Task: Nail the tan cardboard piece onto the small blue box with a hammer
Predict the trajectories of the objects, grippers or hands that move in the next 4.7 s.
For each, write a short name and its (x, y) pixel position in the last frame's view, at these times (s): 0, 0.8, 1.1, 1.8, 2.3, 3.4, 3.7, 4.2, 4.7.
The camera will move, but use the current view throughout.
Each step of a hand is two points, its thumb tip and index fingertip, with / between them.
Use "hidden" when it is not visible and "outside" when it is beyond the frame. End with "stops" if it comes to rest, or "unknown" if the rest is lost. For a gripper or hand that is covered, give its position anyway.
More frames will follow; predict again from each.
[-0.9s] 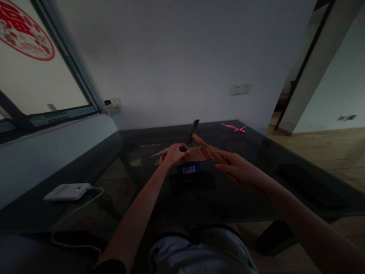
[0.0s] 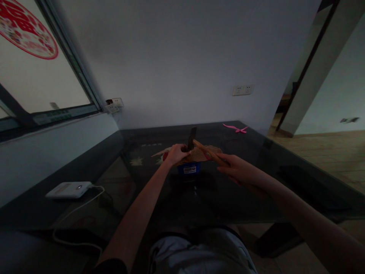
wooden-handled hammer: (211, 154) (226, 155) (238, 160) (238, 165) (240, 167) (238, 167) (237, 168) stops
small metal nail: hidden hidden (191, 180) (190, 181) (190, 181) (192, 146) (194, 147) stops
left hand: (191, 152)/(189, 151) (184, 147)/(185, 142) (185, 177)/(189, 175) (186, 182)/(185, 181) (186, 182)/(186, 181) (191, 145)/(190, 146) (193, 147)/(193, 147) stops
right hand: (218, 169)/(210, 159) (230, 172)/(225, 160) (241, 177)/(237, 164) (242, 184)/(237, 172) (244, 187)/(240, 173) (242, 186)/(238, 173) stops

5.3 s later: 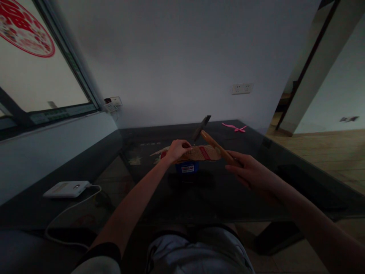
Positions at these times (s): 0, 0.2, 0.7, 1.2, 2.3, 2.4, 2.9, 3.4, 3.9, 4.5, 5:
wooden-handled hammer: (220, 150) (211, 148) (211, 149) (212, 147) (214, 149) (214, 149) (214, 149) (213, 148) (205, 149) (208, 147) (212, 147)
right hand: (224, 167)/(219, 156) (217, 164)/(210, 155) (218, 162)/(211, 155) (219, 162)/(211, 154) (221, 165)/(213, 157) (221, 165)/(214, 157) (221, 165)/(214, 157) (221, 166)/(213, 156) (213, 163)/(204, 152) (215, 163)/(206, 153) (219, 163)/(211, 155)

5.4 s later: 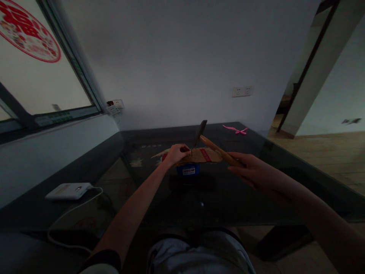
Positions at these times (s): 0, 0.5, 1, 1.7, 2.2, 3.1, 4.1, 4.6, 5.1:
right hand: (227, 169)/(220, 160) (226, 171)/(219, 161) (226, 172)/(219, 163) (225, 173)/(220, 166) (225, 175)/(221, 169) stops

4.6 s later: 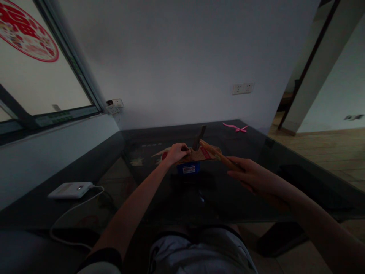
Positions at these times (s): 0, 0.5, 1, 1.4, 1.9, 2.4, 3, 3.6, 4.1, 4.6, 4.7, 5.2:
wooden-handled hammer: (218, 155) (220, 155) (231, 158) (245, 168) (244, 171) (244, 172) (243, 172) (241, 172) (240, 172) (235, 169) (236, 169) (225, 154)
small metal nail: hidden hidden hidden (189, 182) (193, 181) (195, 183) (196, 177) (195, 145) (195, 148) stops
left hand: (189, 152)/(188, 152) (190, 152)/(190, 150) (187, 179)/(190, 177) (188, 183)/(187, 183) (189, 182)/(192, 181) (194, 182)/(190, 183) (198, 175)/(194, 175) (196, 143)/(195, 142) (194, 147)/(194, 146) stops
right hand: (226, 174)/(222, 167) (228, 174)/(223, 167) (237, 178)/(232, 164) (251, 190)/(245, 174) (249, 192)/(244, 177) (251, 192)/(246, 179) (250, 193)/(244, 178) (248, 192)/(242, 178) (247, 192)/(240, 178) (242, 189)/(235, 175) (242, 189)/(235, 175) (230, 172)/(225, 160)

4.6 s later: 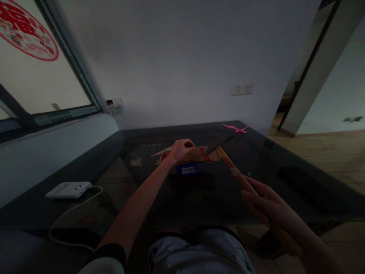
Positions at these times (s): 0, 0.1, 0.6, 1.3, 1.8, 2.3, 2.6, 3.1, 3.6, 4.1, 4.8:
wooden-handled hammer: (234, 170) (234, 171) (224, 155) (215, 150) (215, 150) (220, 148) (234, 138) (241, 153) (258, 163) (248, 189) (233, 177)
tan cardboard piece: (190, 156) (190, 156) (190, 156) (190, 156) (190, 156) (190, 156) (190, 156) (190, 156) (191, 156) (200, 154) (224, 145)
small blue box: (187, 169) (187, 169) (187, 169) (187, 169) (187, 169) (187, 169) (187, 169) (187, 169) (185, 170) (194, 167) (218, 157)
left hand: (194, 149)/(194, 147) (194, 149)/(194, 148) (194, 150)/(193, 149) (193, 151)/(193, 150) (193, 152)/(193, 151) (193, 152)/(193, 149) (174, 141)/(176, 141) (153, 154)/(154, 154) (180, 173)/(179, 164) (189, 168)/(187, 159) (211, 157)/(210, 150)
right hand: (241, 190)/(234, 176) (240, 191)/(234, 176) (229, 173)/(224, 161) (222, 166)/(215, 157) (223, 166)/(214, 156) (225, 165)/(219, 155) (241, 154)/(234, 149) (239, 165)/(237, 162) (257, 176)/(255, 171) (258, 196)/(257, 193) (231, 177)/(230, 176)

